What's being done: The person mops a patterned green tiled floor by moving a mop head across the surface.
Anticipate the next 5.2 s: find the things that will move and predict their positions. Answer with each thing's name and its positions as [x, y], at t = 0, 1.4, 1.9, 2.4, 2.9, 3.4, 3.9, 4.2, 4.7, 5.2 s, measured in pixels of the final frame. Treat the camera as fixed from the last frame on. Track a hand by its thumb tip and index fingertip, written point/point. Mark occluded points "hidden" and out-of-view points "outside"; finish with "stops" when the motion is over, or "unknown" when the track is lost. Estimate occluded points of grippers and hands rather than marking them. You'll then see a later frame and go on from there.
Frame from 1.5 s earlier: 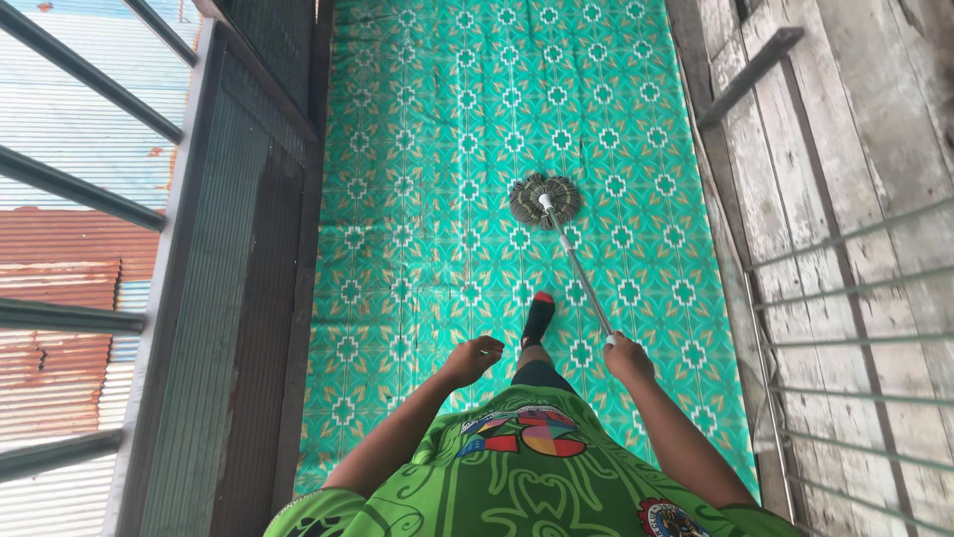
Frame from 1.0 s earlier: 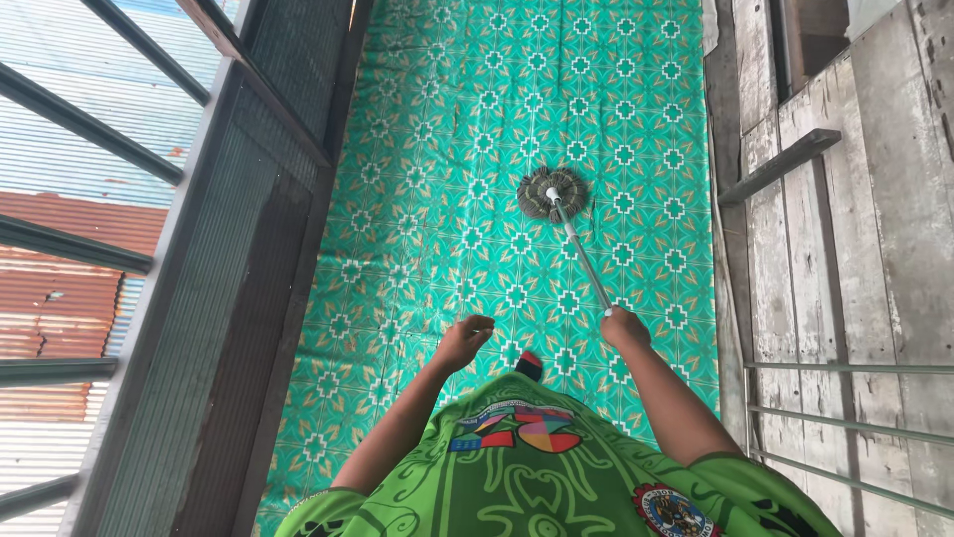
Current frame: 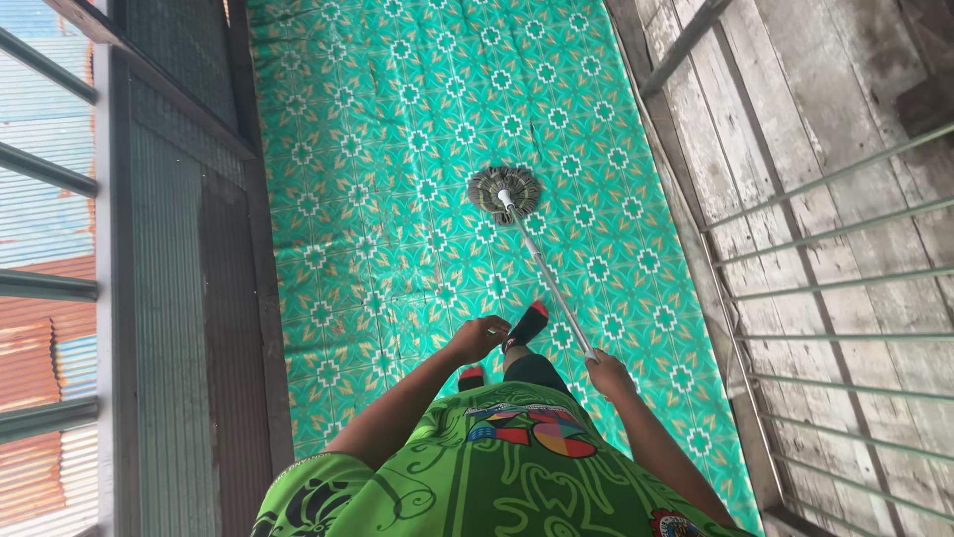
spin mop with round grey head and metal handle: [519, 221] [571, 481] [537, 350] [589, 473] [629, 499] [604, 356] [615, 460] outside [631, 480] [605, 321]
left hand: [503, 337]/[508, 326] outside [544, 424]/[556, 411] outside outside [585, 438]/[609, 407] outside outside outside [553, 392]/[558, 375]
right hand: [585, 355]/[590, 349] outside [542, 460]/[553, 443] outside outside [572, 456]/[590, 450] outside outside outside [600, 429]/[599, 414]

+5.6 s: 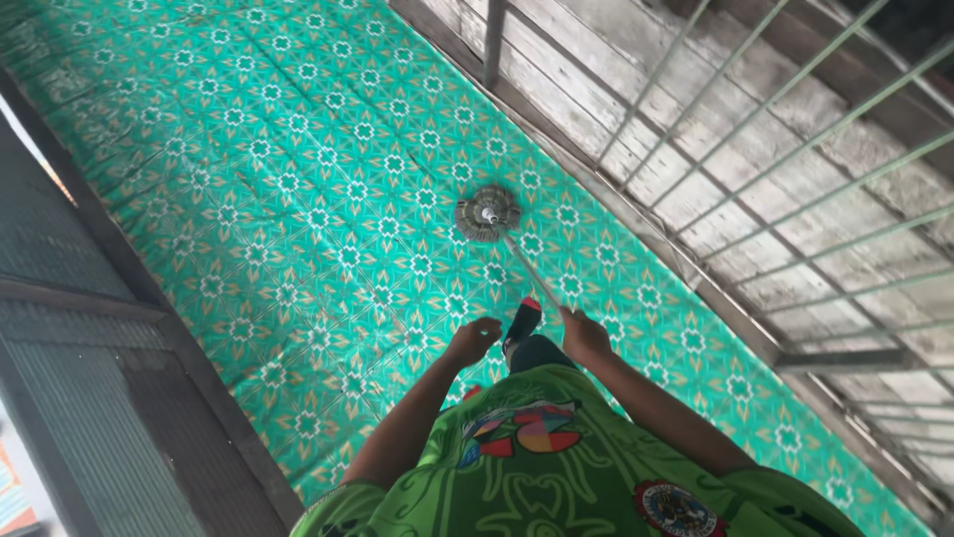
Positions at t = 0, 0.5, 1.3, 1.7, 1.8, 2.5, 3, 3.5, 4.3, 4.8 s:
spin mop with round grey head and metal handle: [507, 239] [489, 163] [472, 65] [457, 55] [454, 55] [525, 149] [554, 166] [520, 80] [564, 211] [522, 181]
left hand: [502, 331]/[502, 323] [467, 290]/[465, 287] [470, 162]/[471, 166] [465, 147]/[467, 149] [467, 150]/[469, 150] [576, 273]/[591, 258] [589, 305]/[601, 296] [542, 169]/[549, 158] [607, 309]/[620, 297] [568, 243]/[570, 233]
right hand: [571, 328]/[562, 305] [549, 262]/[539, 234] [543, 152]/[530, 127] [512, 144]/[514, 127] [503, 141]/[506, 132] [579, 261]/[580, 255] [596, 299]/[603, 291] [547, 168]/[555, 162] [649, 323]/[646, 323] [590, 234]/[591, 236]

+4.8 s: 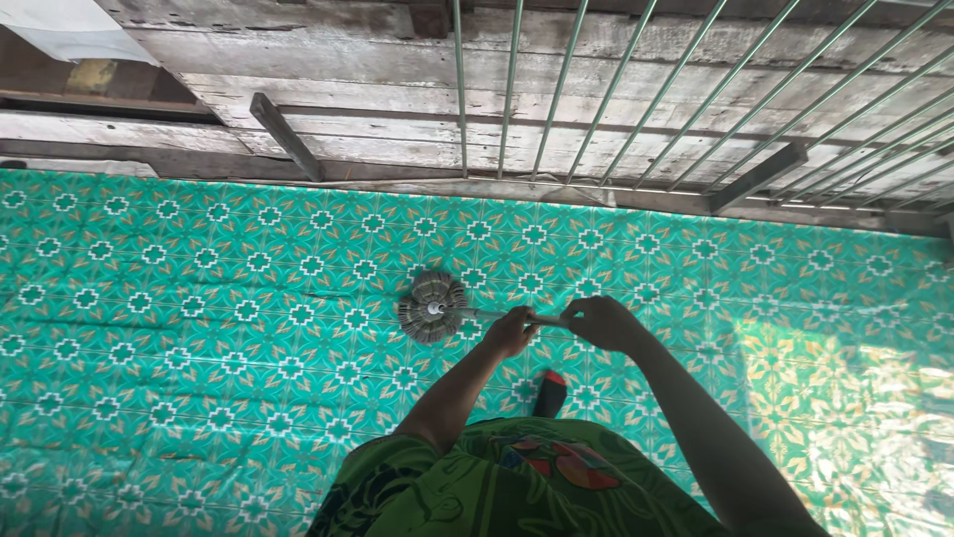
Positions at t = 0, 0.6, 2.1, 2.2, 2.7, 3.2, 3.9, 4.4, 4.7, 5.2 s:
spin mop with round grey head and metal handle: [464, 312] [324, 404] [351, 388] [347, 382] [479, 390] [490, 386] [285, 405] [156, 404] [72, 391] [46, 388]
left hand: [542, 324]/[534, 312] [424, 407]/[419, 392] [428, 396]/[417, 375] [425, 393]/[416, 374] [602, 430]/[591, 411] [621, 423]/[611, 400] [358, 443]/[342, 440] [276, 466]/[273, 463] [202, 447]/[204, 444] [177, 462]/[180, 460]
right hand: [569, 325]/[567, 320] [441, 408]/[439, 402] [450, 415]/[444, 394] [447, 411]/[441, 392] [641, 439]/[650, 431] [667, 424]/[674, 430] [423, 365]/[400, 357] [294, 345]/[276, 340] [201, 333]/[192, 329] [171, 329]/[165, 326]

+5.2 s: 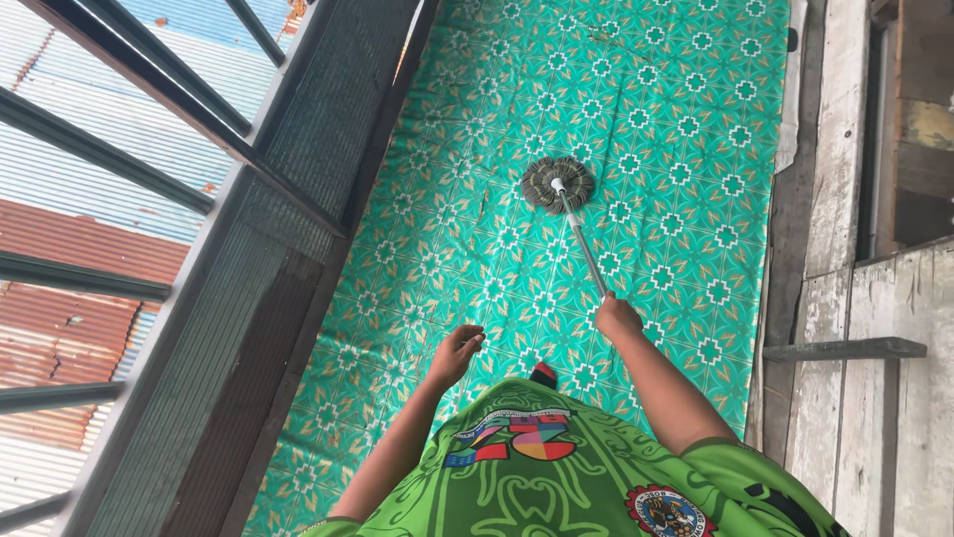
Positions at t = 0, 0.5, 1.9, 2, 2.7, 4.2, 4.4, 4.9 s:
spin mop with round grey head and metal handle: [566, 207] [538, 303] outside outside [448, 404] [517, 210] [510, 237] [466, 362]
left hand: [479, 336]/[480, 329] [461, 415]/[465, 404] outside outside [331, 522]/[343, 509] [410, 311]/[418, 307] [412, 317]/[420, 312] [375, 450]/[386, 441]
right hand: [608, 311]/[611, 297] [577, 440]/[586, 413] outside outside outside/[488, 521] [548, 321]/[554, 306] [544, 356]/[553, 336] [484, 524]/[505, 496]

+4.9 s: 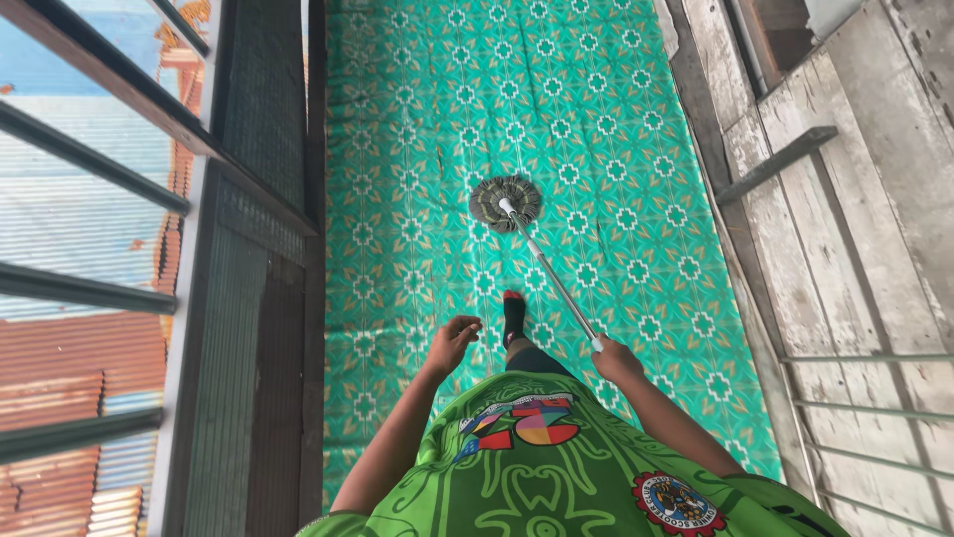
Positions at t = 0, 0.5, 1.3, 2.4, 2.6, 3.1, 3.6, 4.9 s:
spin mop with round grey head and metal handle: [520, 228] [555, 329] outside [610, 266] [606, 234] [589, 117] [586, 84] [607, 367]
left hand: [475, 326]/[478, 320] [513, 434]/[515, 425] outside [577, 373]/[574, 367] [570, 346]/[567, 341] [560, 219]/[557, 219] [553, 186]/[551, 186] [625, 490]/[626, 473]
right hand: [592, 351]/[597, 327] [643, 456]/[647, 428] outside [684, 387]/[676, 361] [681, 352]/[674, 328] [657, 208]/[650, 192] [656, 163]/[649, 148] [661, 528]/[664, 504]

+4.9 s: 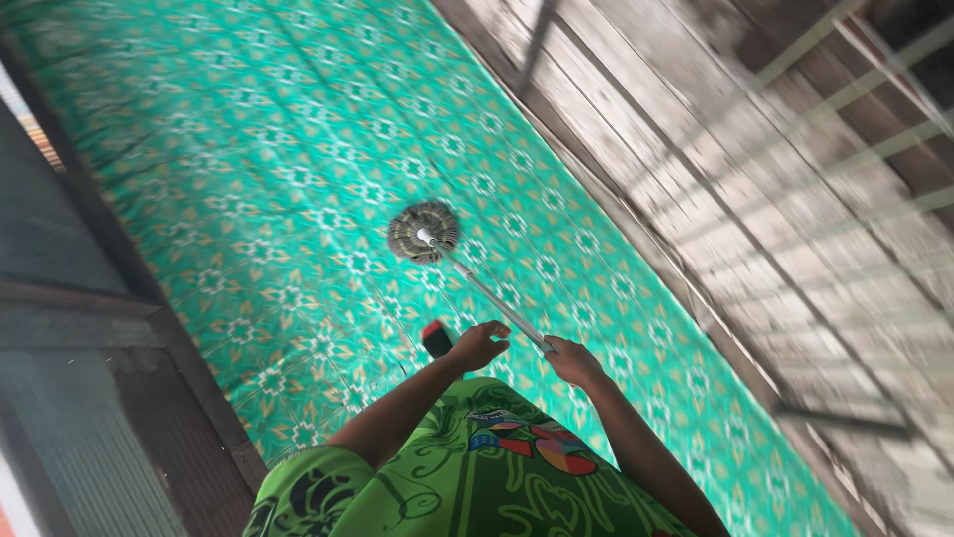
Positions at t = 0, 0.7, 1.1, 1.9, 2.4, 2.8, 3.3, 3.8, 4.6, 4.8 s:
spin mop with round grey head and metal handle: [449, 257] [531, 377] [465, 261] [604, 368] [588, 228] [593, 197] [698, 366] [643, 293] [586, 198] [636, 272]
left hand: [508, 343]/[507, 331] outside/[615, 526] [509, 362]/[518, 341] [640, 529]/[645, 509] [601, 322]/[609, 301] [610, 282]/[618, 261] [740, 506]/[742, 489] [682, 402]/[691, 381] [614, 300]/[613, 275] [689, 384]/[702, 359]
right hand: [547, 354]/[545, 336] outside [511, 383]/[521, 357] outside [622, 361]/[629, 331] [636, 310]/[636, 292] outside [734, 440]/[732, 428] [672, 308]/[673, 297] [749, 414]/[746, 416]

